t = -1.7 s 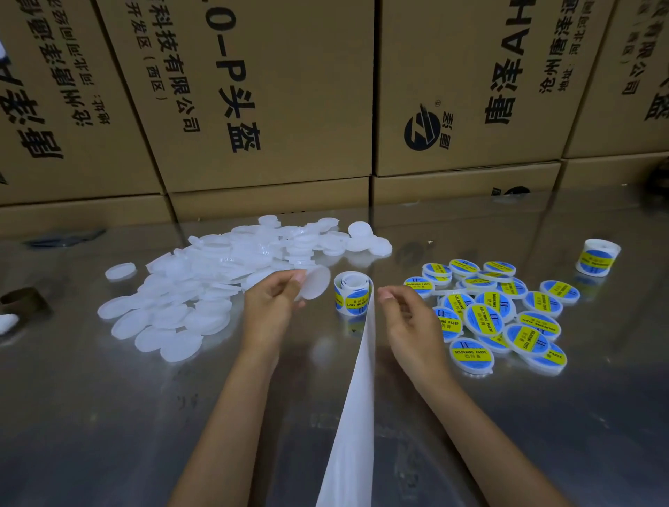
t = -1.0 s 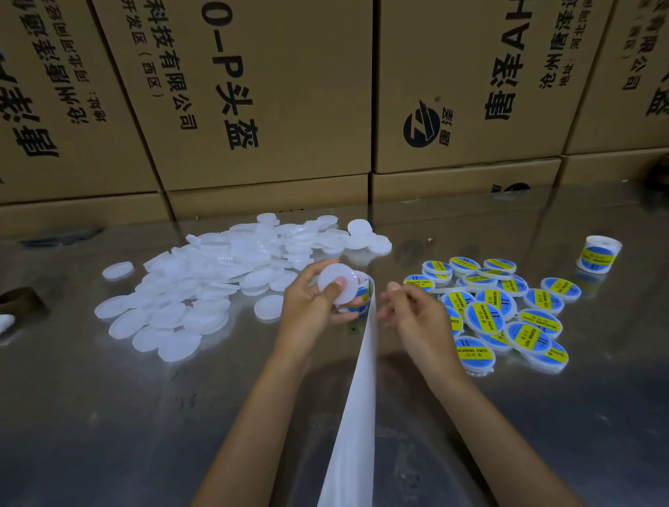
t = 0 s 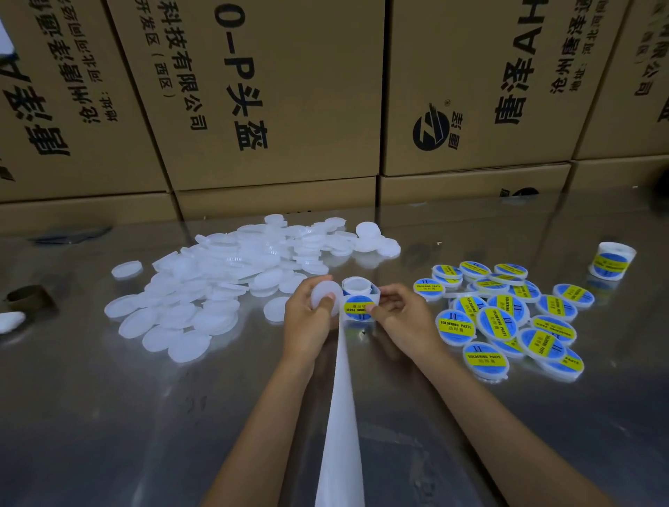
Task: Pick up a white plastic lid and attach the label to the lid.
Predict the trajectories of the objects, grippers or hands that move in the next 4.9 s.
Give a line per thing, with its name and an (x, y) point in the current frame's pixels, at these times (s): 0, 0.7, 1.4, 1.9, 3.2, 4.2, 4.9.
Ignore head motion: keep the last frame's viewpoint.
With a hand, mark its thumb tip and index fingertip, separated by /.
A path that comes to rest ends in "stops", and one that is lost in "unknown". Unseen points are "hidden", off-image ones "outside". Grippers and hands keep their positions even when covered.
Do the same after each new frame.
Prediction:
white plastic lid: (326, 298) (342, 310) (348, 298) (329, 295) (374, 294) (387, 287) (373, 290)
label roll with trailing backing strip: (359, 299) (357, 306) (357, 320) (346, 299) (334, 284) stops
round blue and yellow label: (359, 307) (362, 325) (358, 327) (364, 330) (379, 294) (388, 286) (373, 289)
left hand: (325, 295)/(329, 276) (343, 303)/(354, 295) (350, 294)/(359, 283) (332, 290)/(336, 281) (365, 279)/(386, 266) (374, 272)/(395, 261) (378, 294)/(360, 281)
right hand: (366, 307)/(375, 296) (362, 322)/(366, 313) (360, 327)/(358, 321) (364, 328)/(371, 327) (370, 293)/(383, 293) (384, 280)/(398, 299) (378, 284)/(379, 309)

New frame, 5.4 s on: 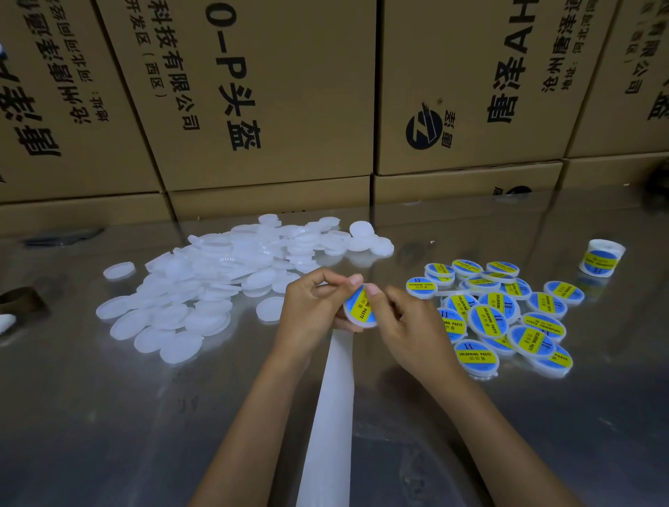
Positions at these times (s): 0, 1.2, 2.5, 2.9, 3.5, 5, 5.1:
white plastic lid: (364, 305) (374, 298) (357, 297) (373, 294) (363, 296) (465, 309) (465, 309)
white plastic lid: (271, 309) (271, 309) (271, 309) (271, 309) (271, 309) (318, 282) (339, 281)
round blue and yellow label: (364, 305) (374, 298) (357, 297) (373, 294) (363, 296) (465, 308) (465, 308)
left hand: (360, 280)/(352, 290) (379, 314)/(373, 281) (354, 278)/(355, 274) (375, 307)/(376, 271) (358, 278)/(360, 270) (308, 290)/(314, 279) (326, 292)/(338, 279)
right hand: (370, 288)/(391, 321) (390, 277)/(396, 312) (351, 304)/(361, 318) (388, 284)/(391, 328) (362, 292)/(365, 328) (386, 276)/(365, 310) (379, 275)/(356, 312)

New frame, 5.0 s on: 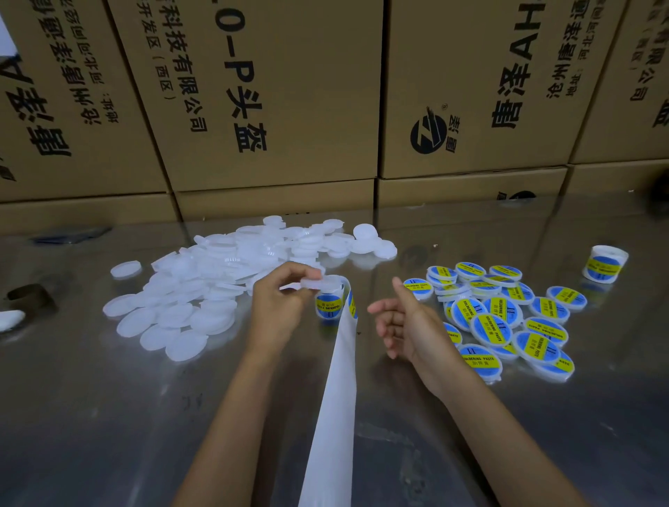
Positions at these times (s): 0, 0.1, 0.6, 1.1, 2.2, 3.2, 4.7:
white plastic lid: (322, 283) (343, 282) (354, 299) (310, 299) (337, 298) (345, 284) (365, 292)
label roll with trailing backing strip: (330, 301) (330, 301) (330, 301) (330, 301) (336, 319) hidden hidden
round blue and yellow label: hidden hidden hidden (346, 300) (346, 330) (361, 296) (367, 292)
left hand: (312, 291)/(318, 280) (329, 293)/(342, 281) (352, 296)/(364, 274) (310, 294)/(320, 281) (334, 294)/(350, 282) (335, 277)/(352, 262) (354, 281)/(369, 271)
right hand: (389, 279)/(368, 312) (382, 277)/(359, 314) (370, 297)/(362, 312) (364, 299)/(355, 278) (344, 330)/(356, 325) (363, 297)/(371, 290) (352, 293)/(379, 296)

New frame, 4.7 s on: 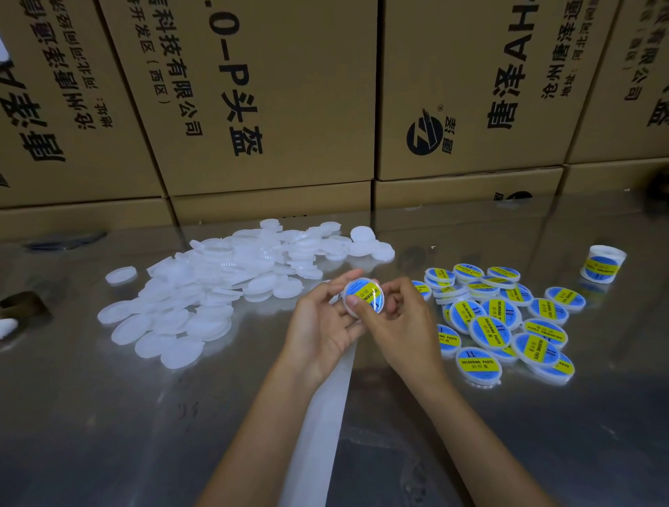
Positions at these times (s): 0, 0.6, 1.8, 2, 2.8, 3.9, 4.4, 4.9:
white plastic lid: (363, 297) (370, 309) (363, 302) (360, 304) (361, 300) (357, 296) (402, 280) (406, 308)
round blue and yellow label: (365, 296) (373, 309) (363, 302) (361, 304) (361, 300) (357, 296) (402, 278) (407, 308)
left hand: (351, 286)/(367, 274) (374, 318)/(374, 286) (368, 296)/(361, 280) (353, 282)/(356, 284) (365, 299)/(358, 281) (354, 286)/(345, 287) (319, 284)/(332, 276) (274, 310)/(274, 287)
right hand: (349, 297)/(377, 300) (381, 289)/(376, 299) (377, 276)/(371, 309) (341, 309)/(366, 316) (369, 285)/(375, 315) (351, 298)/(356, 311) (401, 282)/(389, 312) (407, 306)/(396, 305)

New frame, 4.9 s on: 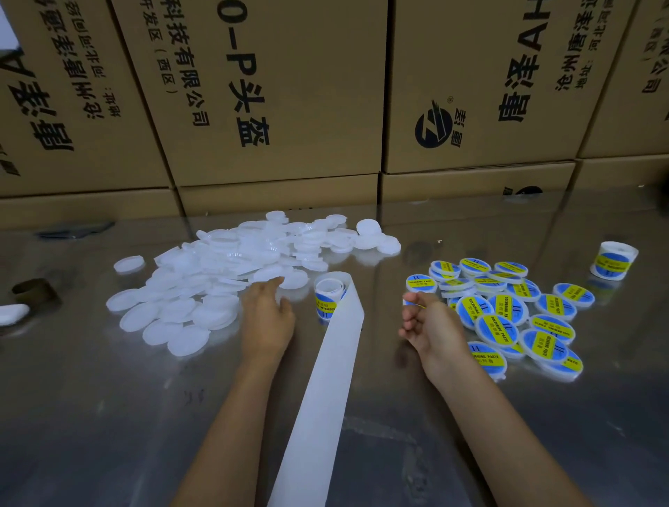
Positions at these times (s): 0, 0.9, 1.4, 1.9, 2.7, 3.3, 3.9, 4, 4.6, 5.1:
white plastic lid: hidden (297, 293) (297, 293) (324, 296) (328, 298) (334, 288) (327, 292) (327, 292) (348, 285) (361, 292)
label roll with trailing backing strip: (330, 298) (330, 298) (330, 298) (338, 299) (335, 314) (335, 311) (338, 305) (338, 306) hidden hidden
round blue and yellow label: hidden hidden hidden hidden (345, 324) (346, 327) (340, 338) (346, 346) (358, 295) (364, 294)
left hand: (279, 300)/(280, 278) (302, 288)/(276, 289) (302, 292)/(294, 284) (321, 296)/(325, 295) (320, 295)/(328, 300) (328, 288)/(334, 288) (321, 287)/(327, 289) (323, 287)/(328, 290) (337, 291)/(345, 269) (342, 295)/(359, 271)
right hand: (413, 299)/(402, 298) (397, 306)/(384, 306) (362, 309)/(362, 278) (356, 302)/(345, 288) (340, 323)/(353, 316) (339, 324)/(364, 324) (344, 349)/(357, 343) (348, 355)/(359, 346) (365, 293)/(377, 290) (359, 293)/(381, 289)

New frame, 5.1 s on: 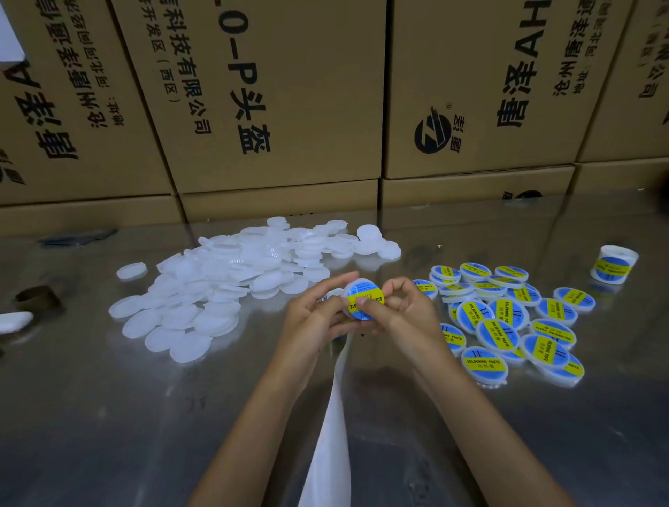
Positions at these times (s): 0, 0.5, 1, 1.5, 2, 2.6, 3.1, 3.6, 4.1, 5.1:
white plastic lid: (362, 298) (362, 293) (368, 296) (372, 306) (358, 296) (365, 311) (355, 307) (357, 314) (356, 296) (426, 283)
round blue and yellow label: (365, 300) (363, 293) (368, 296) (372, 306) (358, 296) (365, 311) (355, 307) (357, 314) (356, 296) (426, 281)
left hand: (343, 301)/(359, 277) (356, 296)/(362, 272) (351, 290)/(363, 273) (365, 310)/(347, 309) (352, 294)/(349, 276) (364, 311)/(360, 289) (343, 289)/(345, 293) (363, 307)/(355, 292) (351, 296)/(347, 277) (299, 293)/(306, 277)
right hand: (359, 299)/(381, 295) (358, 293)/(387, 299) (361, 290)/(389, 313) (389, 275)/(384, 300) (364, 289)/(380, 317) (377, 284)/(373, 312) (344, 306)/(350, 301) (377, 278)/(366, 312) (359, 299)/(354, 275) (415, 293)/(404, 303)

